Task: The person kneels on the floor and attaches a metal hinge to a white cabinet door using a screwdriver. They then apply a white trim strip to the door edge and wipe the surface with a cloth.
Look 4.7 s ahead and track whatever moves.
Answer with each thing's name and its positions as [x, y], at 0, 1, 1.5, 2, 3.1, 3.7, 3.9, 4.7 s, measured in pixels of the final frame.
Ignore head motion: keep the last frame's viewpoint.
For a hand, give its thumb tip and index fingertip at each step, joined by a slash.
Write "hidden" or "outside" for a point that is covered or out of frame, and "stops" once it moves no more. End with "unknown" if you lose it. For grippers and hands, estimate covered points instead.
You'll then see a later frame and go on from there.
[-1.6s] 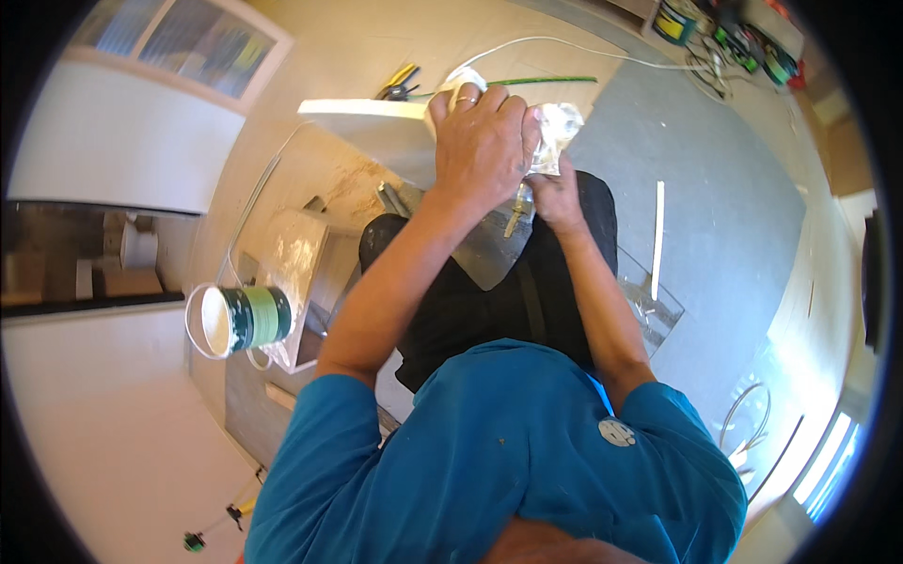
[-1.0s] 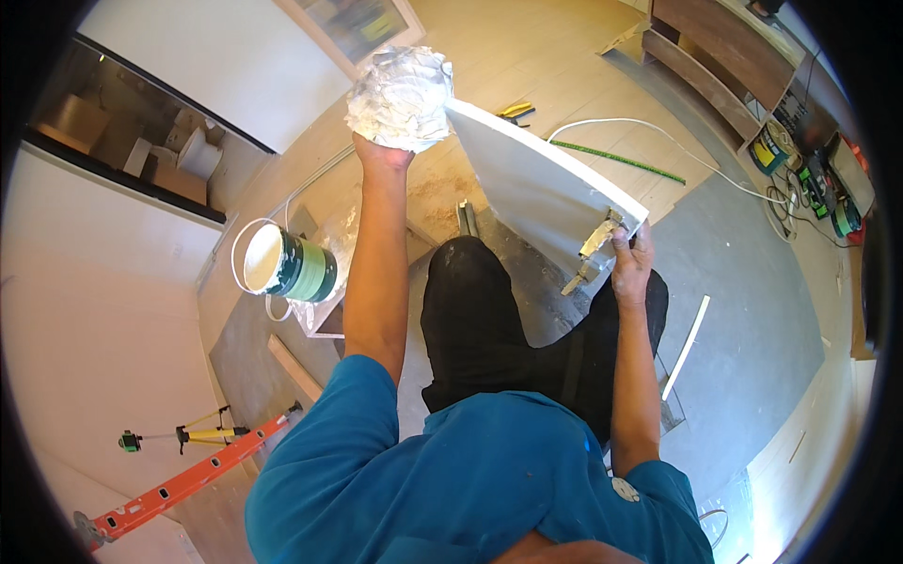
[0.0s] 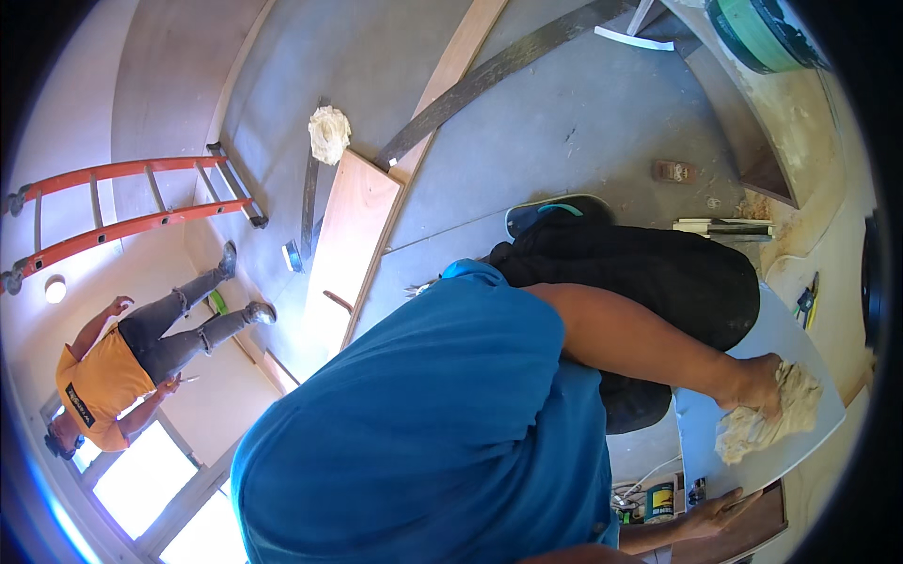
white cabinet door with hinges: [755, 402] [760, 390] hidden hidden [734, 427] [727, 456] [740, 456] [771, 427]
round white wiping cloth: [772, 412] [558, 82] stops
round white wiping cloth: [329, 134] [329, 134] [329, 130] [322, 105] [755, 514] [770, 434] [805, 398] [715, 501]
left hand: [784, 408]/[793, 371] [409, 161]/[404, 154] [331, 139]/[323, 147] [312, 100]/[323, 90] [747, 469]/[776, 480] [793, 446]/[797, 428] [818, 420]/[819, 403] [718, 497]/[729, 479]
right hand: [744, 492]/[761, 490] [769, 471]/[788, 471] unknown

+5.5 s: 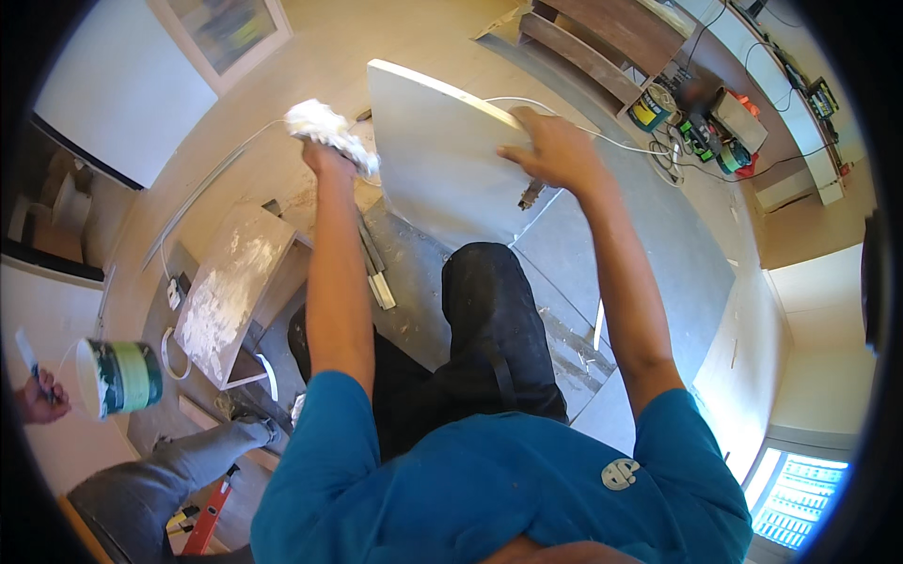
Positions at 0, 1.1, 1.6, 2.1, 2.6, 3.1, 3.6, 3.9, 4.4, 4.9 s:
white cabinet door with hinges: [451, 162] [423, 157] [420, 159] [449, 168] [464, 181] [452, 177] [454, 164] [424, 150] [432, 169] [439, 162]
round white wiping cloth: [327, 131] [483, 118] [482, 122] [391, 109] [465, 108] [404, 112] [300, 79] [448, 124] [397, 106] [439, 107]
left hand: [308, 117]/[325, 106] [480, 121]/[447, 98] [482, 124]/[450, 99] [377, 89]/[361, 85] [457, 97]/[432, 96] [417, 98]/[395, 91] [292, 62]/[302, 60] [475, 150]/[480, 120] [374, 72]/[372, 77] [440, 130]/[428, 106]
right hand: [511, 154]/[523, 120] [517, 149]/[520, 122] [518, 150]/[520, 123] [495, 156]/[509, 135] [478, 163]/[502, 147] [485, 170]/[502, 158] [490, 161]/[510, 149] [492, 166]/[495, 158] [478, 159]/[480, 153] [481, 160]/[485, 152]

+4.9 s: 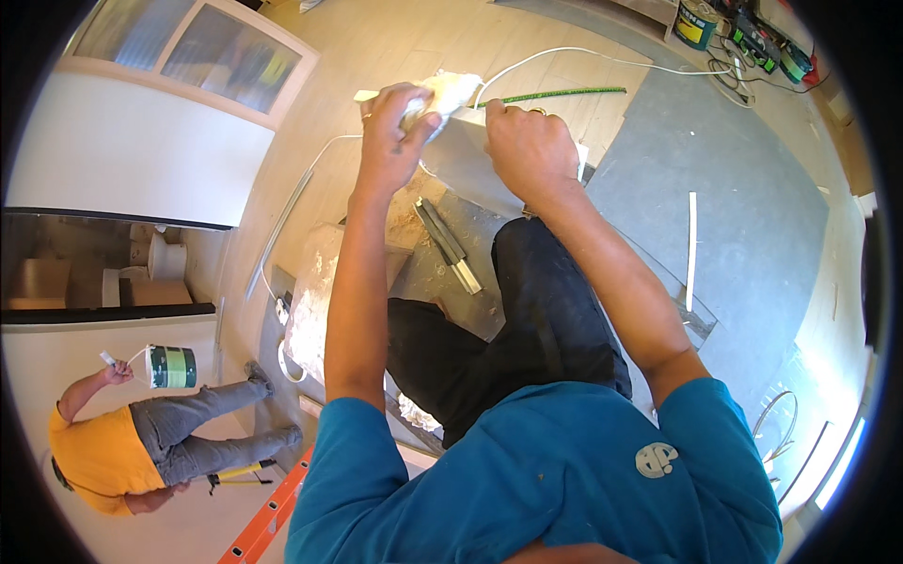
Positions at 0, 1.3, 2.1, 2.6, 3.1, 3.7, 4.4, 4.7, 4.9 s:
white cabinet door with hinges: [461, 152] [455, 144] [452, 128] [451, 128] [449, 131] [454, 127] [459, 133] [464, 139] [441, 133]
round white wiping cloth: [440, 97] [407, 109] [404, 105] [407, 113] [401, 113] [412, 109] [440, 102] [451, 97] [369, 116]
left hand: [449, 121]/[431, 99] [426, 107]/[407, 103] [427, 98]/[407, 96] [429, 100]/[410, 100] [425, 101]/[406, 96] [432, 99]/[414, 94] [435, 94]/[423, 93] [448, 91]/[433, 88] [371, 79]/[364, 80]
right hand: [505, 137]/[507, 127] [495, 133]/[494, 122] [493, 125]/[492, 114] [493, 128]/[491, 120] [493, 128]/[492, 120] [494, 124]/[494, 117] [493, 130]/[492, 121] [496, 121]/[496, 115] [496, 119]/[497, 112]

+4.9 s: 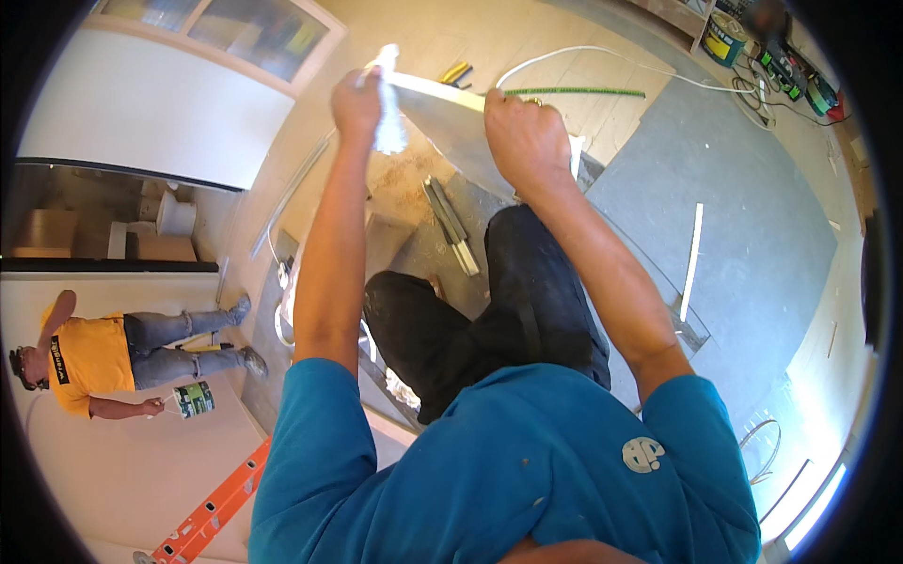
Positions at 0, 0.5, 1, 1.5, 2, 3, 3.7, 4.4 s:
white cabinet door with hinges: [454, 130] [488, 159] [484, 170] [470, 147] [490, 148] [457, 150] [464, 155] [468, 170]
round white wiping cloth: [387, 102] [494, 86] [466, 89] [424, 73] [483, 71] [410, 83] [438, 87] [475, 104]
left hand: [390, 65]/[384, 64] [484, 110]/[481, 102] [458, 95]/[454, 95] [424, 76]/[418, 81] [464, 79]/[459, 84] [401, 67]/[390, 74] [426, 81]/[413, 73] [459, 87]/[443, 81]
right hand: [510, 121]/[512, 115] [518, 142]/[521, 143] [519, 140]/[518, 130] [516, 141]/[517, 134] [513, 131]/[517, 123] [510, 144]/[512, 135] [504, 148]/[504, 140] [508, 153]/[507, 149]

